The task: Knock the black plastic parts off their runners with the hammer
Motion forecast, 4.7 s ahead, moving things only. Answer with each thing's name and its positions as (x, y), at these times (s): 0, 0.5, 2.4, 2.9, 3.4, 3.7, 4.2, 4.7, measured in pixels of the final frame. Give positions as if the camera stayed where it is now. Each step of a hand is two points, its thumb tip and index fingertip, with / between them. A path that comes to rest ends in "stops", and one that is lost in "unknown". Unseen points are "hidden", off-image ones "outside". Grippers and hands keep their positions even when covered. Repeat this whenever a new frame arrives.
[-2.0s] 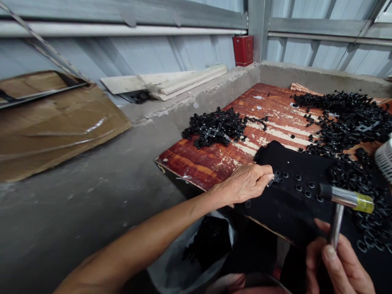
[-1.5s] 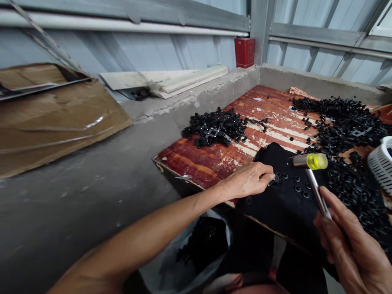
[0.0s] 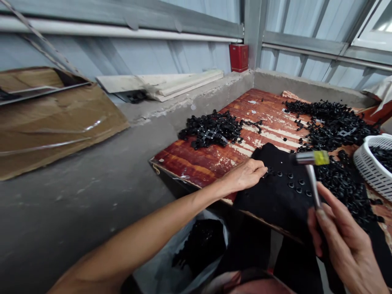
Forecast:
hammer with yellow and black tips: (315, 193) (330, 212) (308, 183) (302, 180) (302, 185) (331, 203) (339, 210) (341, 211)
black plastic runner with parts: (268, 172) (276, 169) (277, 170) (277, 168) (278, 168) (269, 172) (276, 175) (291, 181)
left hand: (267, 169)/(257, 179) (272, 163)/(265, 173) (272, 165)/(269, 174) (271, 166)/(269, 176) (272, 166)/(269, 176) (268, 161)/(266, 162) (272, 175)/(271, 177) (287, 181)/(282, 186)
right hand: (315, 211)/(314, 185) (337, 229)/(333, 207) (315, 204)/(304, 180) (320, 207)/(314, 178) (314, 206)/(307, 178) (330, 218)/(333, 192) (343, 225)/(342, 201) (343, 228)/(343, 203)

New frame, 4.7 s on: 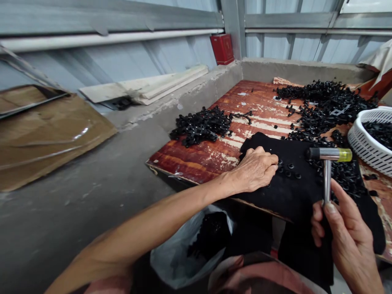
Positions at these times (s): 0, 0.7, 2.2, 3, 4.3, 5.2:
hammer with yellow and black tips: (327, 189) (326, 189) (302, 179) (303, 178) (342, 192) (338, 190)
black plastic runner with parts: (280, 166) (280, 166) (280, 165) (281, 166) (289, 169) (288, 170)
left hand: (275, 167)/(271, 172) (274, 167)/(271, 172) (276, 168)/(271, 175) (276, 169)/(272, 175) (285, 171)/(276, 178) (284, 171)/(276, 179)
right hand: (328, 205)/(330, 181) (327, 204)/(329, 180) (317, 206)/(307, 177) (318, 203)/(307, 175) (343, 208)/(345, 184) (339, 206)/(340, 181)

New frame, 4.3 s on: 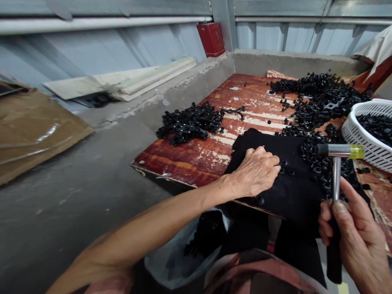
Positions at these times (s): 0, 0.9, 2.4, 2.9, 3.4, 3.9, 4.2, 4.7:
hammer with yellow and black tips: (336, 188) (332, 186) (306, 182) (326, 181) (306, 181) (324, 180) (326, 180) (367, 201)
left hand: (278, 168)/(269, 175) (278, 168)/(270, 177) (277, 171)/(273, 177) (277, 170)/(272, 177) (275, 173)/(270, 178) (274, 178)/(269, 182) (274, 180)/(269, 182) (226, 122)/(222, 112)
right hand: (336, 204)/(339, 179) (333, 202)/(334, 176) (326, 212)/(319, 180) (328, 209)/(320, 176) (324, 208)/(308, 178) (327, 208)/(321, 175) (324, 207)/(317, 174) (362, 220)/(362, 197)

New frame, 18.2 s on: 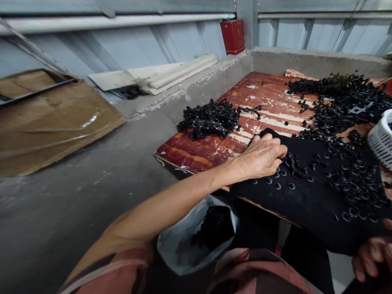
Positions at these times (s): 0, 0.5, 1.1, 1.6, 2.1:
left hand: (276, 158)/(278, 162) (281, 160)/(278, 160) (294, 154)/(295, 160) (284, 156)/(286, 160) (287, 153)/(288, 160)

